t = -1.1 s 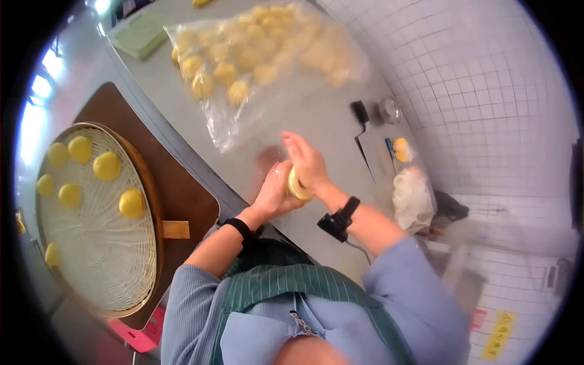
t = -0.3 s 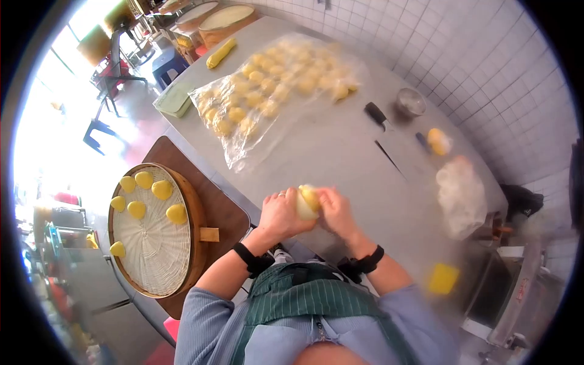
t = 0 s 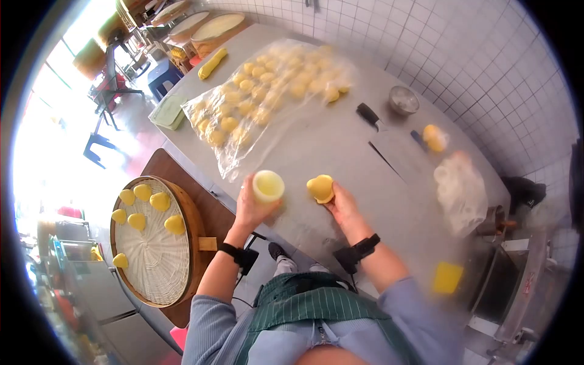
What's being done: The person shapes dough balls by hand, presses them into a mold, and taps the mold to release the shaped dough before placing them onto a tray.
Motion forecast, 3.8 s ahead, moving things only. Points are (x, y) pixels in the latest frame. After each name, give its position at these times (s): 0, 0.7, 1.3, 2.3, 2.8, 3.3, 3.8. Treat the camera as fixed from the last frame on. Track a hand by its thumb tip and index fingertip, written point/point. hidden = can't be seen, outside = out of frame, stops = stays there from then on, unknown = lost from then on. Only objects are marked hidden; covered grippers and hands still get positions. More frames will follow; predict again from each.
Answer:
pale yellow cup-shaped mold: (267, 186) (263, 174) stops
yellow dough ball: (320, 188) hidden hidden (323, 205) (318, 206) (265, 233) (146, 289)
left hand: (279, 199)/(259, 173) (316, 188)/(309, 174) (314, 181)/(308, 167) (309, 191)/(303, 179) (288, 191)/(287, 180) (240, 226)/(257, 218) (140, 281)/(144, 271)
right hand: (334, 179)/(322, 179) (316, 178)/(312, 172) (330, 182)/(318, 177) (328, 185)/(316, 177) (338, 185)/(327, 178) (253, 244)/(254, 217) (145, 300)/(127, 290)

